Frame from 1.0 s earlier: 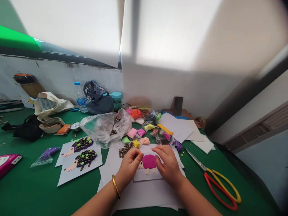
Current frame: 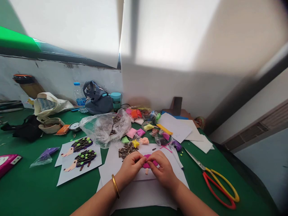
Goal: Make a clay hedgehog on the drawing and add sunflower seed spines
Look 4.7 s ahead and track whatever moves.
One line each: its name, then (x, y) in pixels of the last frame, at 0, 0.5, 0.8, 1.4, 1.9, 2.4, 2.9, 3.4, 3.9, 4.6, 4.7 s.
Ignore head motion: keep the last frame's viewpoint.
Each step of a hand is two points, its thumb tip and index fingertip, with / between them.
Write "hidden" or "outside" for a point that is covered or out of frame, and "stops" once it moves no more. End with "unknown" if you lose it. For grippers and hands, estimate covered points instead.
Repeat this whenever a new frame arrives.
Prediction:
pink plastic clay knife: (171, 147) (171, 147) (171, 147) (171, 147) (171, 147) (171, 147) (171, 147) (168, 147) (157, 172) (154, 185) (153, 185)
thin pink plastic sculpting stick: (166, 148) (166, 148) (166, 148) (166, 148) (166, 148) (166, 148) (166, 148) (164, 146) (158, 157) (163, 162) (163, 162)
thin strip of dark brown clay: (146, 160) (140, 172) (139, 174) (137, 176) (138, 176) (140, 177) stops
left hand: (146, 156)/(145, 165) (138, 173)/(137, 177) (137, 181)/(138, 179) (135, 184)/(138, 184) (135, 183)/(137, 184) (135, 184)/(140, 178) stops
right hand: (149, 162)/(147, 163) (150, 166)/(145, 164) (152, 175)/(145, 173) (146, 183)/(139, 176) (146, 182)/(140, 177) (148, 182)/(141, 176) (156, 165)/(153, 164) (170, 149)/(169, 150) (164, 166)/(163, 167) (152, 184)/(147, 184) (151, 183)/(145, 183)

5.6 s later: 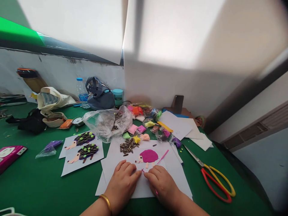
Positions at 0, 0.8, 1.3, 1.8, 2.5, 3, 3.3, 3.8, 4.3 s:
pink plastic clay knife: (150, 182) (153, 180) (154, 180) (154, 179) (154, 179) (153, 179) (155, 176) (154, 170) (153, 170)
right hand: (151, 178)/(144, 176) (153, 180)/(146, 176) (154, 178)/(145, 175) (154, 177)/(146, 174) (154, 177)/(145, 174) (153, 177)/(145, 174) (154, 175)/(146, 171) (153, 169)/(147, 168) (153, 169)/(147, 168)

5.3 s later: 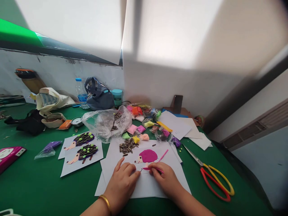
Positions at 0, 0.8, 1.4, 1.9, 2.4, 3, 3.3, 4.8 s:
pink plastic clay knife: (153, 170) (153, 174) (153, 176) (152, 177) (152, 177) (153, 176) (153, 176) (156, 173)
right hand: (153, 168)/(147, 168) (152, 174)/(145, 172) (152, 175)/(145, 172) (153, 176)/(144, 172) (153, 176)/(144, 172) (154, 174)/(146, 170) stops

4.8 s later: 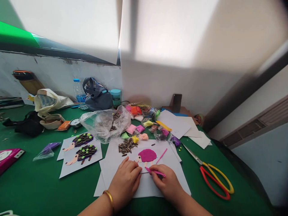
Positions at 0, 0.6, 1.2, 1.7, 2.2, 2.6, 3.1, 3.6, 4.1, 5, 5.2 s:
pink plastic clay knife: (155, 172) (154, 174) (156, 171) (153, 175) (151, 178) (150, 181) (151, 179) stops
left hand: (139, 173)/(144, 172) (141, 175)/(147, 168) (142, 177)/(148, 167) (136, 172)/(142, 169) (137, 174)/(142, 171) (137, 173)/(141, 173) (136, 171)/(139, 174) (135, 174)/(143, 171) stops
right hand: (154, 172)/(149, 171) (152, 173)/(148, 173) (155, 171)/(151, 172) (151, 175)/(146, 174) (149, 177)/(142, 175) (150, 178)/(142, 175) (151, 176)/(143, 173) (149, 177)/(144, 175) stops

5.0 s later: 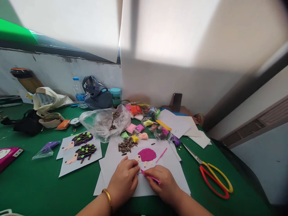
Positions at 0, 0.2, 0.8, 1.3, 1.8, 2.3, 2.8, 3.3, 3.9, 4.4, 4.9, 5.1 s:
pink plastic clay knife: (151, 177) (150, 177) (156, 174) (156, 175) (156, 176) (156, 175) (156, 172) stops
left hand: (135, 172)/(142, 170) (135, 173)/(143, 171) (136, 173)/(145, 171) (137, 174)/(145, 172) (139, 174)/(146, 171) (141, 174)/(146, 172) (141, 176)/(148, 167) (144, 176)/(149, 169) (144, 177)/(148, 166) (143, 177)/(146, 169) stops
right hand: (149, 176)/(143, 174) (148, 176)/(143, 174) (156, 173)/(150, 173) (156, 173)/(148, 171) (155, 173)/(148, 171) (156, 173)/(149, 172) (155, 171)/(150, 171) stops

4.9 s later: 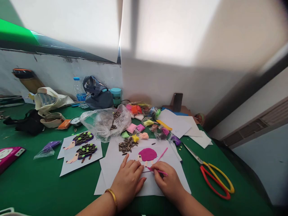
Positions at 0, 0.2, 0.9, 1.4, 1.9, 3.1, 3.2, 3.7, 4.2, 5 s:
pink plastic clay knife: (157, 171) (156, 171) (160, 169) (165, 162) (167, 160) (160, 167) (160, 167) (161, 166) (161, 166) (153, 167)
thin pink plastic sculpting stick: (162, 155) (162, 155) (162, 155) (164, 155) (163, 163) (170, 159) stops
left hand: (144, 176)/(146, 168) (144, 177)/(147, 168) (145, 178)/(148, 168) (145, 179)/(145, 172) (134, 170)/(140, 171) (143, 174)/(142, 166) (143, 174)/(142, 166) (143, 175)/(143, 163) (143, 176)/(144, 163) (140, 174)/(142, 163)
right hand: (156, 170)/(151, 171) (156, 170)/(151, 170) (158, 167)/(153, 167) (163, 160)/(159, 159) (165, 158)/(161, 156) (158, 166)/(151, 161) (158, 166)/(151, 161) (158, 165)/(152, 161) (158, 165)/(152, 161) (150, 166)/(145, 163)

